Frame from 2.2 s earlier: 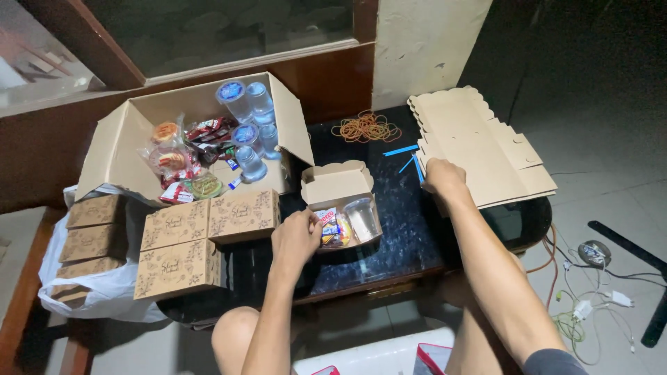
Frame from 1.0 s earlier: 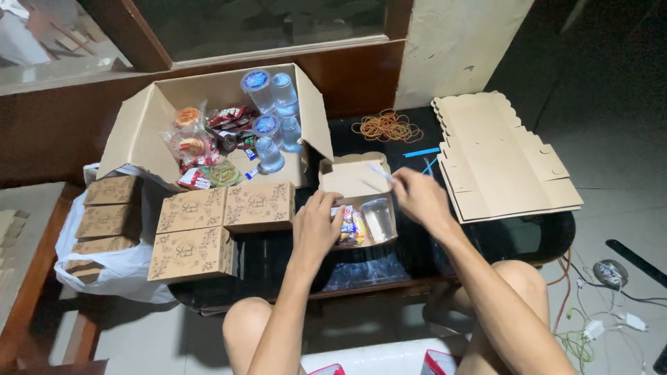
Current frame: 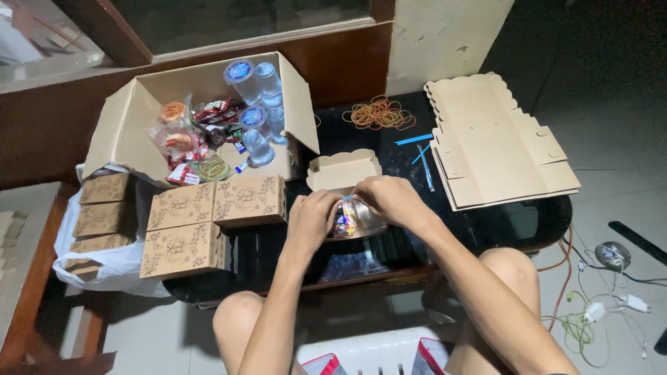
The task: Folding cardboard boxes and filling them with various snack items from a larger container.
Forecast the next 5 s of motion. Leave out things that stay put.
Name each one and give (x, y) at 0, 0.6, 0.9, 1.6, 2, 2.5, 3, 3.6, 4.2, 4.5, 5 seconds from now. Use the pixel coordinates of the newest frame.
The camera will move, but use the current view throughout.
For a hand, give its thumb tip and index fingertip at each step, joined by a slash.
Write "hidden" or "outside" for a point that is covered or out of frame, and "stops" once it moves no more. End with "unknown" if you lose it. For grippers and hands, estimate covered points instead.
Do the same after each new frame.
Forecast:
blue wrapped drinking straw: (349, 197) (345, 204) (345, 210) (348, 219) (348, 219) (348, 219) (348, 219) (348, 219) (348, 219) (348, 219) hidden
left hand: (340, 203)/(344, 201) (331, 207)/(331, 206) (331, 210)/(328, 210) (319, 197)/(310, 185) (318, 206)/(313, 197) (322, 209)/(318, 193) (323, 202)/(322, 184) (315, 200)/(323, 182) (321, 203)/(327, 187) (313, 199)/(320, 184) (318, 221)/(327, 193)
right hand: (362, 199)/(357, 197) (366, 203)/(365, 206) (369, 209)/(370, 206) (374, 187)/(384, 180) (370, 203)/(384, 203) (375, 185)/(393, 178) (387, 177)/(386, 179) (390, 182)/(389, 184) (393, 181)/(391, 186) (391, 180)/(388, 180) (391, 198)/(385, 197)

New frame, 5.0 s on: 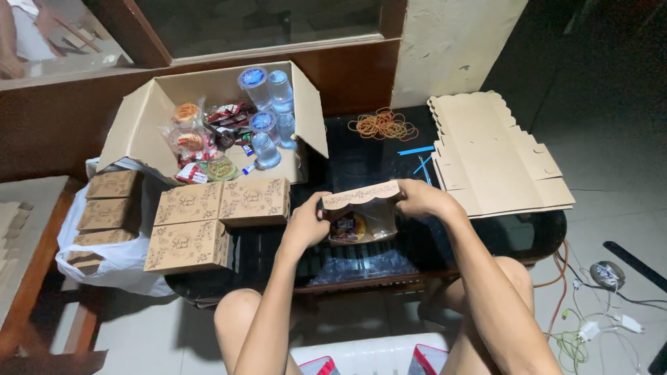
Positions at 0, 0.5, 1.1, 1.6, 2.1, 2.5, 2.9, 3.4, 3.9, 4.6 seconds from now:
small brown patterned cardboard snack box: (362, 211) (362, 215) (362, 211) (360, 215) (358, 214) (358, 214) (361, 213) (356, 203) (354, 199) (350, 200)
left hand: (322, 222)/(332, 196) (322, 224)/(330, 196) (335, 226)/(329, 195) (340, 233)/(329, 199) (354, 249)/(334, 201) (348, 244)/(337, 203) (349, 243)/(338, 203) (343, 232)/(336, 195) stops
right hand: (394, 204)/(388, 203) (392, 214)/(380, 195) (383, 217)/(385, 178) (380, 234)/(383, 193) (382, 245)/(378, 191) (374, 245)/(378, 193) (375, 243)/(379, 191) (376, 228)/(375, 181) (372, 221)/(375, 176) (382, 231)/(377, 183)

